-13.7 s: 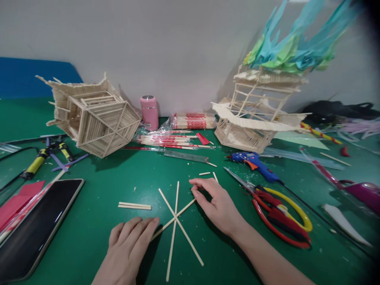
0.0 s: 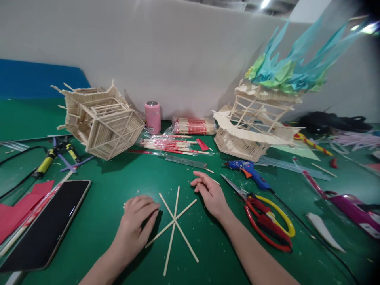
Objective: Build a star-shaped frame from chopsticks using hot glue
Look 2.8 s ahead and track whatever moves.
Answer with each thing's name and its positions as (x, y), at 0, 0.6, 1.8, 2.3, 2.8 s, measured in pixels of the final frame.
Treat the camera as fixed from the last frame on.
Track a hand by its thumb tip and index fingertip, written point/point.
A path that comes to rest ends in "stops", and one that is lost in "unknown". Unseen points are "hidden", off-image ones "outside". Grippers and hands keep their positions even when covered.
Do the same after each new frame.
left hand: (154, 211)/(161, 208) (168, 250)/(177, 244) (165, 239)/(171, 231) (134, 208)/(144, 205) (136, 205)/(141, 206)
right hand: (199, 182)/(193, 174) (199, 183)/(192, 174) (190, 193)/(180, 179) (194, 187)/(187, 177) (195, 186)/(189, 176)

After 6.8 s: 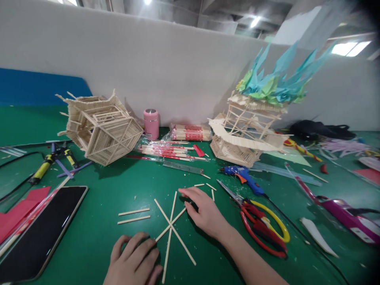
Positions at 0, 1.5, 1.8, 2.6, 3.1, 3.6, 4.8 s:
star-shaped chopstick frame: (171, 225) (171, 224) (171, 224) (171, 224) (172, 220) (173, 214) (178, 204)
short wooden stick: (134, 211) (134, 211) (134, 211) (134, 211) (134, 211) (126, 208) (132, 203)
short wooden stick: (134, 220) (134, 220) (134, 220) (134, 220) (134, 220) (126, 213) (132, 207)
right hand: (188, 203)/(177, 193) (187, 223)/(187, 226) (176, 263)/(186, 249) (184, 207)/(178, 205) (184, 210)/(187, 213) (191, 209)/(191, 212) (183, 208)/(196, 222)

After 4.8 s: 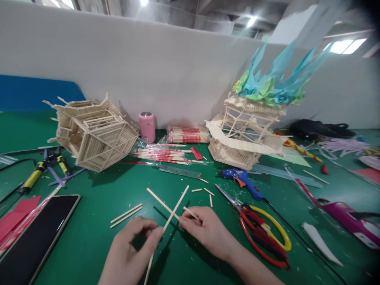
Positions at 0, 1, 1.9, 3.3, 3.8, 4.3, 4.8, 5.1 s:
star-shaped chopstick frame: (173, 214) (158, 226) (158, 230) (156, 222) stops
left hand: (163, 229)/(161, 232) (159, 218)/(162, 235) (164, 224)/(164, 231) (158, 220)/(161, 228) stops
right hand: (178, 218)/(191, 233) (165, 199)/(158, 211) (161, 199)/(153, 208) (159, 191)/(152, 204) stops

